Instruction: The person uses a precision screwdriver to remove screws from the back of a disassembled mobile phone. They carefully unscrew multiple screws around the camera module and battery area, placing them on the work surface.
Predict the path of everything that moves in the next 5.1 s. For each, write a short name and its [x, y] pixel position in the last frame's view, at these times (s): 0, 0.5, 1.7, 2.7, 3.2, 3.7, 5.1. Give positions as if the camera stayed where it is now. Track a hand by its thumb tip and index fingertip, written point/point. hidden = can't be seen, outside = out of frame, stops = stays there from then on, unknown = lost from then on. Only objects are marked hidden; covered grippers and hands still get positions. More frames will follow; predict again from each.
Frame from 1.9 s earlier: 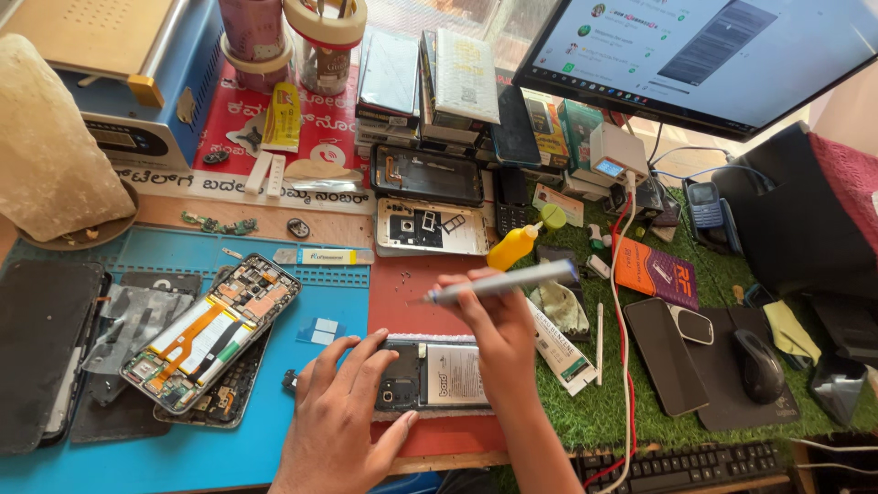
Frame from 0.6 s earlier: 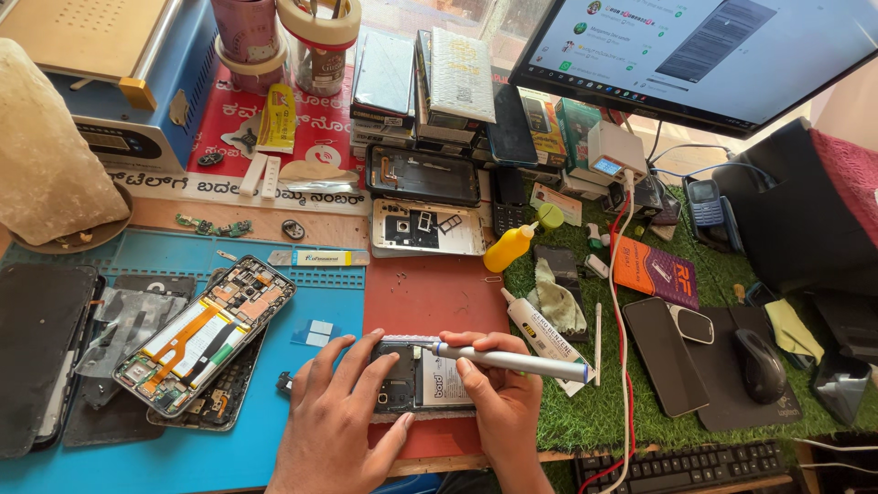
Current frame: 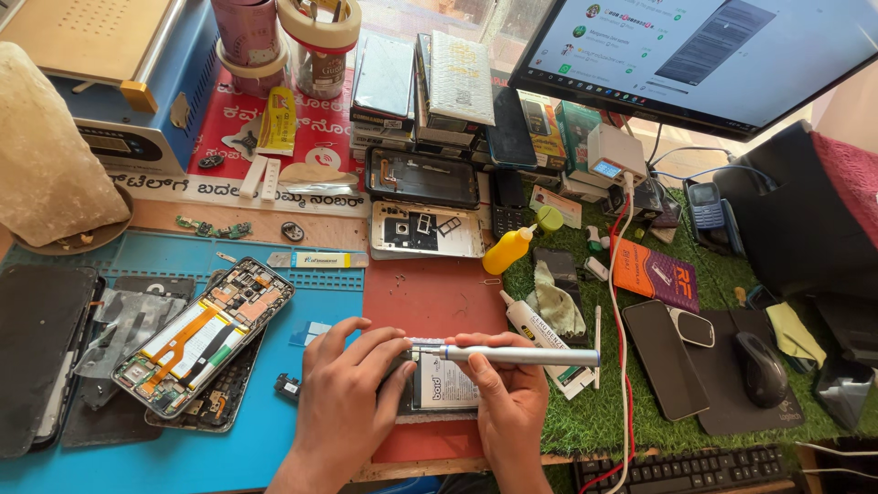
silver electric precision screwdriver with blue cap: [513, 354] [512, 353] [493, 327] [436, 318] [443, 319] [492, 266] [519, 348]
left hand: [408, 367]/[404, 345] [404, 361]/[402, 348] [407, 366]/[397, 339] [407, 366]/[395, 337] [422, 396]/[389, 342] [437, 418]/[389, 345] [433, 424]/[397, 350]
right hand: [480, 356]/[489, 336] [479, 355]/[484, 338] [449, 343]/[459, 313] [404, 341]/[412, 324] [408, 346]/[415, 327] [463, 280]/[459, 264] [494, 361]/[492, 344]

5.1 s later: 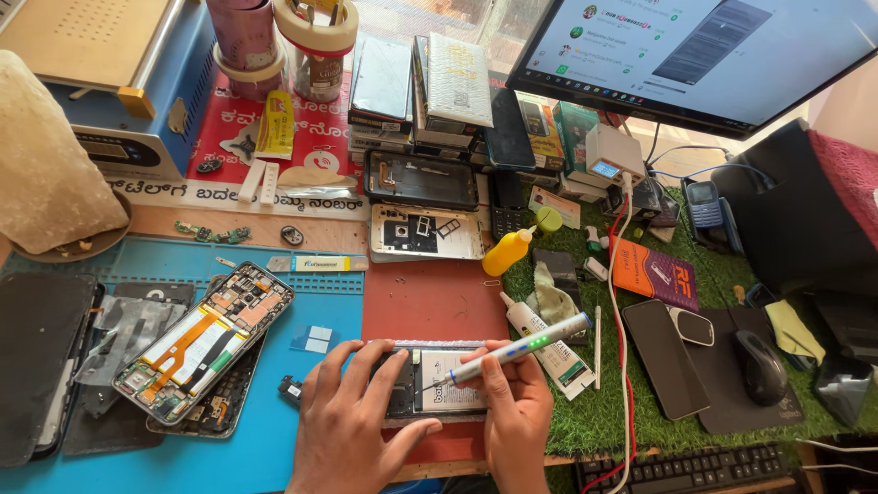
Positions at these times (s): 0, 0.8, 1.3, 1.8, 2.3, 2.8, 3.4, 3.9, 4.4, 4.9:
silver electric precision screwdriver with blue cap: [517, 349] [505, 356] [497, 369] [458, 377] [454, 376] [459, 382] [518, 374] [513, 392] [500, 434] [490, 357]
left hand: [432, 425]/[395, 352] [425, 427]/[400, 366] [422, 426]/[400, 373] [424, 421]/[398, 352] [409, 425]/[390, 387] [396, 431]/[398, 415] [412, 434]/[395, 414] [404, 431]/[378, 389] stops
right hand: [492, 362]/[490, 345] [473, 372]/[474, 356] [455, 386]/[463, 361] [429, 399]/[434, 375] [427, 401]/[428, 378] [427, 402]/[428, 383] [489, 386]/[487, 359] [476, 401]/[481, 371] [456, 429]/[467, 402] [456, 379]/[454, 362]

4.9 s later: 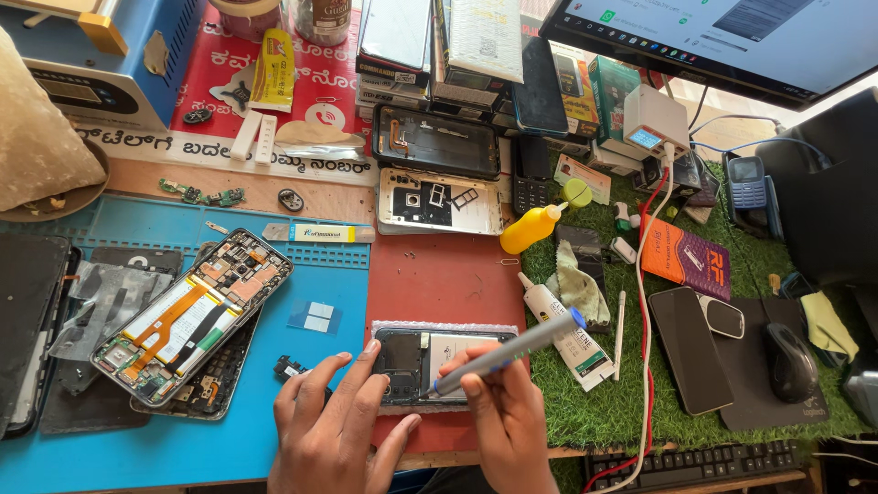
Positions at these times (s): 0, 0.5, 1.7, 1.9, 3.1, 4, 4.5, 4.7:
silver electric precision screwdriver with blue cap: [506, 354] [495, 424] [568, 381] [577, 365] [492, 262] [551, 370] [542, 376] [543, 375]
left hand: [408, 424]/[380, 378] [408, 422]/[382, 378] [406, 420]/[379, 368] [407, 420]/[382, 369] [411, 424]/[386, 373] [414, 424]/[393, 376] [418, 421]/[398, 370] [421, 420]/[399, 363]
right hand: [469, 377]/[466, 357] [448, 421]/[463, 389] [531, 380]/[529, 356] [538, 363]/[538, 345] [455, 274]/[462, 253] [516, 374]/[526, 347] [504, 381]/[517, 350] [505, 381]/[517, 350]

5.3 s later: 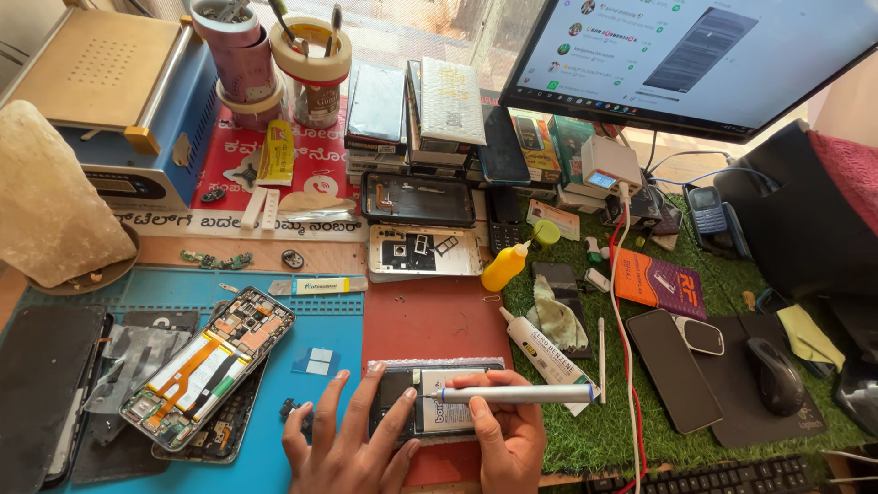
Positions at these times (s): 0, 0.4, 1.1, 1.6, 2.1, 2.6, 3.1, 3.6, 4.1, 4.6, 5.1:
silver electric precision screwdriver with blue cap: [513, 394] [522, 393] [513, 373] [510, 376] [490, 395] [475, 402] [453, 383] [445, 372] [447, 371] [472, 353] [460, 269]
left hand: [412, 446]/[405, 400] [413, 446]/[405, 400] [409, 448]/[394, 396] [408, 449]/[383, 390] [407, 448]/[375, 378] [407, 450]/[363, 372] stops
right hand: [479, 403]/[490, 374] [492, 397]/[501, 373] [477, 386]/[488, 358] [473, 388]/[485, 361] [450, 406]/[465, 369] [439, 409]/[454, 372] [425, 401]/[429, 380] [419, 397]/[423, 377] [421, 398]/[423, 375] [430, 381]/[430, 367] [426, 287]/[431, 270]

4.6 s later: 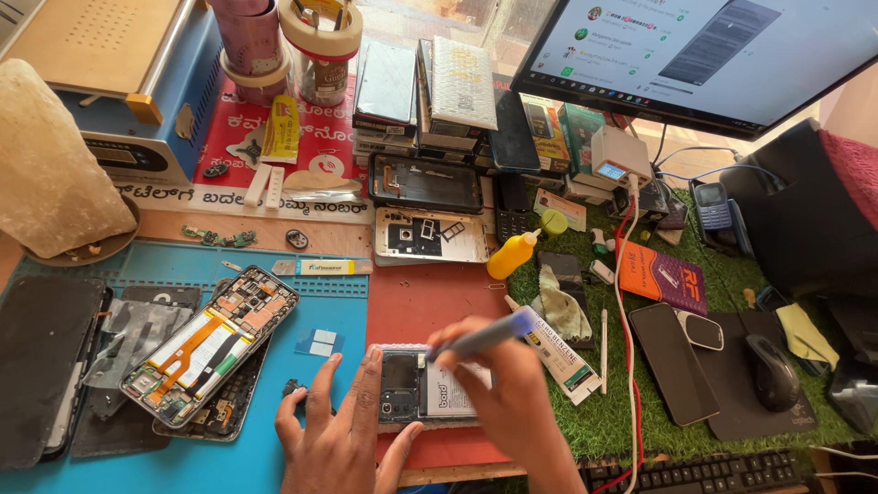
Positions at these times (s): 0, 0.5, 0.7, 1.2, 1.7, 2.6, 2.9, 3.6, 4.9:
silver electric precision screwdriver with blue cap: [484, 338] [472, 253] [469, 254] [470, 254] [479, 330] [464, 352] [462, 353] [463, 359] [435, 382]
left hand: [410, 428]/[373, 350] [409, 427]/[372, 351] [410, 427]/[372, 350] [411, 429]/[374, 351] [411, 428]/[367, 349] [407, 430]/[369, 354] [409, 434]/[382, 397] [407, 433]/[374, 397] [406, 431]/[371, 391]
right hand: [441, 364]/[442, 350] [437, 269]/[442, 252] [436, 272]/[441, 253] [436, 272]/[441, 253] [435, 351]/[444, 313] [425, 377]/[438, 329] [423, 376]/[435, 330] [425, 382]/[436, 335] [395, 400]/[404, 370]

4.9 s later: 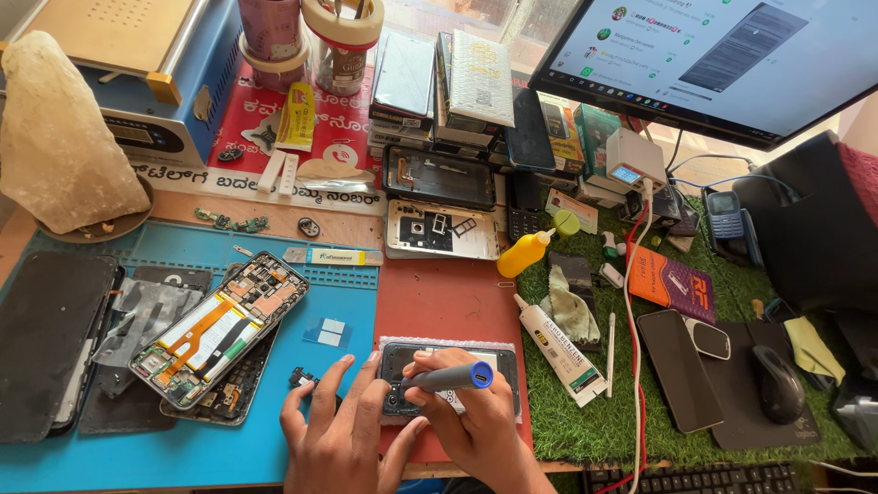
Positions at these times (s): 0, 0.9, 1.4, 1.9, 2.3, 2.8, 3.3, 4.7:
silver electric precision screwdriver with blue cap: [450, 377] [464, 370] [472, 374] [469, 378] [494, 361] [497, 358] [496, 360] [469, 367]
left hand: [415, 425]/[383, 383] [416, 425]/[382, 384] [417, 424]/[383, 383] [415, 423]/[382, 382] [409, 415]/[385, 375] [396, 398]/[390, 385] stops
right hand: [409, 393]/[420, 363] [421, 386]/[431, 358] [427, 387]/[440, 348] [427, 387]/[444, 339] [453, 380]/[467, 329] [459, 379]/[474, 326] [457, 380]/[470, 327] [427, 383]/[443, 330]

